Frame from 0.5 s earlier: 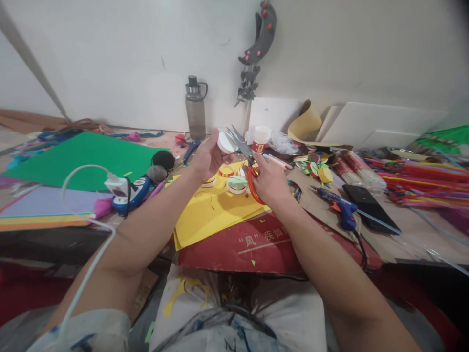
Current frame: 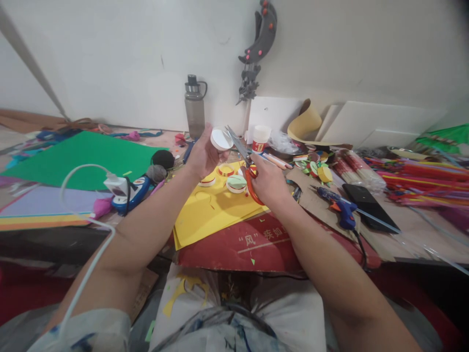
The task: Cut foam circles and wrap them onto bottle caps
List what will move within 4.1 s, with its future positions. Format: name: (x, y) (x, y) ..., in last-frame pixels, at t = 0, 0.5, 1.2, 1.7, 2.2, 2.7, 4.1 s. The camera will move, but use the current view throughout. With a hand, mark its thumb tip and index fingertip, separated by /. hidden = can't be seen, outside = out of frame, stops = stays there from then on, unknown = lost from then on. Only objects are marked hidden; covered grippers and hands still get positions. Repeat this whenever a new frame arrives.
red and yellow handled scissors: (247, 158) (255, 161) (230, 212) (236, 207) stops
white round cap: (221, 139) (205, 125) (199, 123) (203, 129) (201, 128) (189, 122) (210, 134)
left hand: (209, 113)/(232, 125) (188, 107)/(206, 112) (186, 109)/(200, 110) (194, 114)/(205, 120) (191, 115)/(202, 121) (174, 109)/(189, 118) (203, 121)/(212, 128)
right hand: (247, 169)/(247, 161) (247, 163)/(249, 163) (251, 217)/(235, 207) (229, 177)/(226, 178) (208, 201)/(210, 202) (179, 215)/(175, 218) (224, 184)/(221, 187)

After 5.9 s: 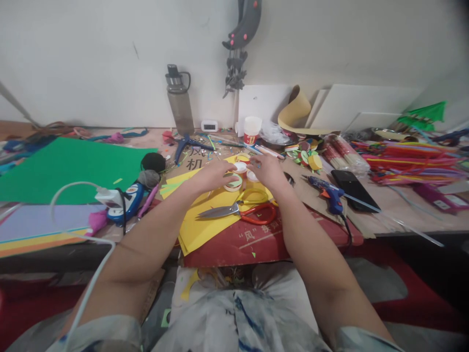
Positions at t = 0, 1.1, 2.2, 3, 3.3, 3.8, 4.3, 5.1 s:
white round cap: (240, 167) (218, 150) (215, 155) (223, 153) (231, 146) stops
red cap with yellow foam circle: (254, 163) (246, 160) (218, 136) (204, 133) (220, 148) stops
left hand: (238, 178)/(238, 175) (226, 148)/(220, 144) (210, 132)/(221, 143) (201, 130)/(206, 139) (225, 140)/(222, 149) (226, 143)/(225, 145) (228, 150)/(229, 140) (222, 140)/(227, 136)
right hand: (246, 167)/(247, 163) (246, 159)/(244, 157) (220, 162)/(232, 135) (221, 163)/(230, 150) (229, 157)/(238, 142) (228, 157)/(238, 144) (229, 154)/(233, 146) (233, 154)/(234, 138)

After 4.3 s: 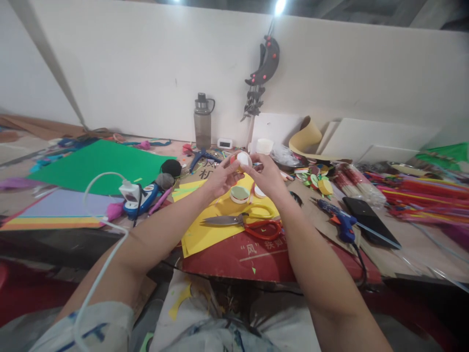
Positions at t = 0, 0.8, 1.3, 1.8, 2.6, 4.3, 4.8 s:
red and yellow handled scissors: (241, 220) (241, 220) (241, 220) (241, 220) (241, 220) (254, 209) (251, 163)
white round cap: (244, 160) (244, 160) (244, 159) (243, 160) (245, 160) (261, 194) hidden
red cap with yellow foam circle: (234, 160) (236, 161) (236, 161) (236, 160) (236, 159) (208, 146) (223, 148)
left hand: (241, 161)/(242, 153) (236, 153)/(241, 150) (236, 153)/(243, 154) (239, 155)/(240, 150) (239, 155)/(240, 148) (197, 131)/(210, 134) (216, 140)/(222, 139)
right hand: (241, 166)/(245, 160) (244, 167)/(247, 153) (244, 168)/(247, 153) (243, 169)/(243, 151) (242, 170)/(247, 151) (263, 215)/(251, 200) (248, 171)/(249, 156)

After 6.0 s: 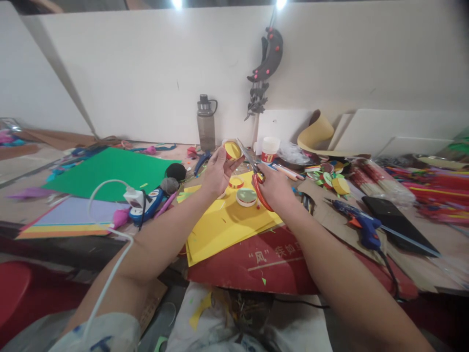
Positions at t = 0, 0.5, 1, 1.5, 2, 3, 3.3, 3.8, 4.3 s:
red cap with yellow foam circle: (232, 151) (234, 152) (232, 149) (229, 148) (232, 153) (226, 156) (230, 158) (226, 157) (231, 161)
left hand: (221, 142)/(228, 144) (219, 140)/(229, 140) (221, 137)/(230, 139) (216, 137)/(229, 139) (219, 137)/(236, 143) (218, 135)/(233, 149) (221, 136)/(238, 151) (214, 133)/(234, 148) (222, 137)/(239, 153)

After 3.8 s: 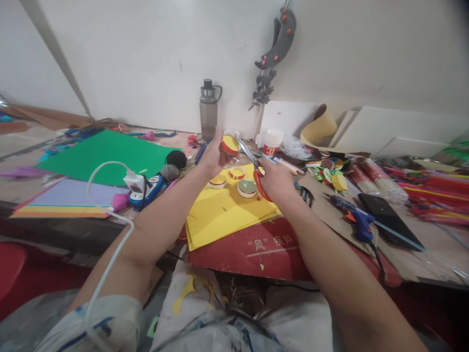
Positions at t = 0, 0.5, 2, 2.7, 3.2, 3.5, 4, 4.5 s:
left hand: (218, 119)/(238, 137) (226, 124)/(243, 142) (216, 120)/(240, 138) (222, 124)/(241, 148) (214, 121)/(239, 138) (220, 124)/(241, 142) (222, 122)/(242, 146) (219, 123)/(239, 142)

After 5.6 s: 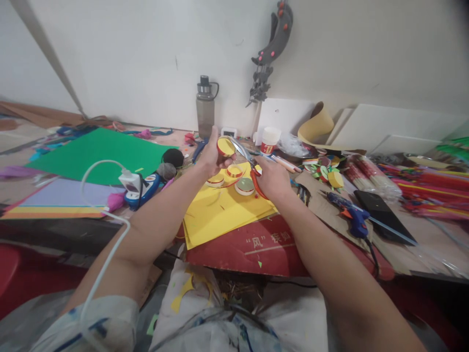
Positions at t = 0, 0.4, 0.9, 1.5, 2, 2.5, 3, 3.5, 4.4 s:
red and yellow handled scissors: (251, 161) (250, 161) (248, 163) (248, 164) (249, 162) (237, 192) (236, 200) stops
white round cap: hidden hidden hidden hidden hidden (268, 183) (262, 173) (264, 166) (248, 147)
red cap with yellow foam circle: (225, 148) (223, 147) (221, 148) (220, 153) (218, 152) (210, 129) (222, 135) (235, 140) (240, 145)
left hand: (213, 120)/(234, 145) (213, 118)/(233, 146) (215, 119)/(230, 150) (219, 122)/(230, 158) (216, 124)/(230, 155) (202, 119)/(208, 112) (215, 125)/(223, 124) (230, 133)/(236, 129) (245, 147)/(249, 135)
right hand: (256, 170)/(253, 162) (255, 170)/(253, 162) (253, 171)/(251, 161) (252, 172)/(250, 160) (254, 171)/(252, 163) (244, 200)/(241, 194) (256, 173)/(253, 172) (261, 166)/(266, 162) (247, 151)/(247, 136)

